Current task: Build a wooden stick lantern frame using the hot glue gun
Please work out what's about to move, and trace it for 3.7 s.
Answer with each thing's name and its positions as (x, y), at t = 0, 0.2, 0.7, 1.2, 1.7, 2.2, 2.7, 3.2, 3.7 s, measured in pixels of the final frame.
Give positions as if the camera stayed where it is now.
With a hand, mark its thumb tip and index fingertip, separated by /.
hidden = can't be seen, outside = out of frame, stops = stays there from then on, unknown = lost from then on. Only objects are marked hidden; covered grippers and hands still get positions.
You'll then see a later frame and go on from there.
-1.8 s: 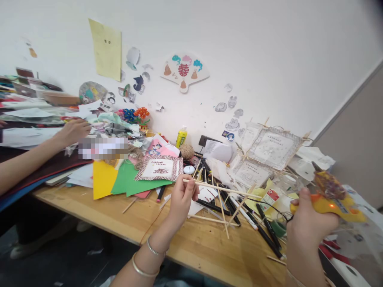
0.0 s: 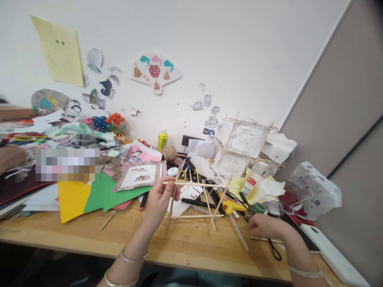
yellow hot glue gun: (230, 207) (231, 207) (234, 199) (229, 198) stops
right hand: (255, 226)/(254, 229) (246, 213)/(236, 206) (241, 205)/(234, 195) (232, 186)/(226, 177) (233, 195)/(233, 179) (229, 190)/(226, 183) stops

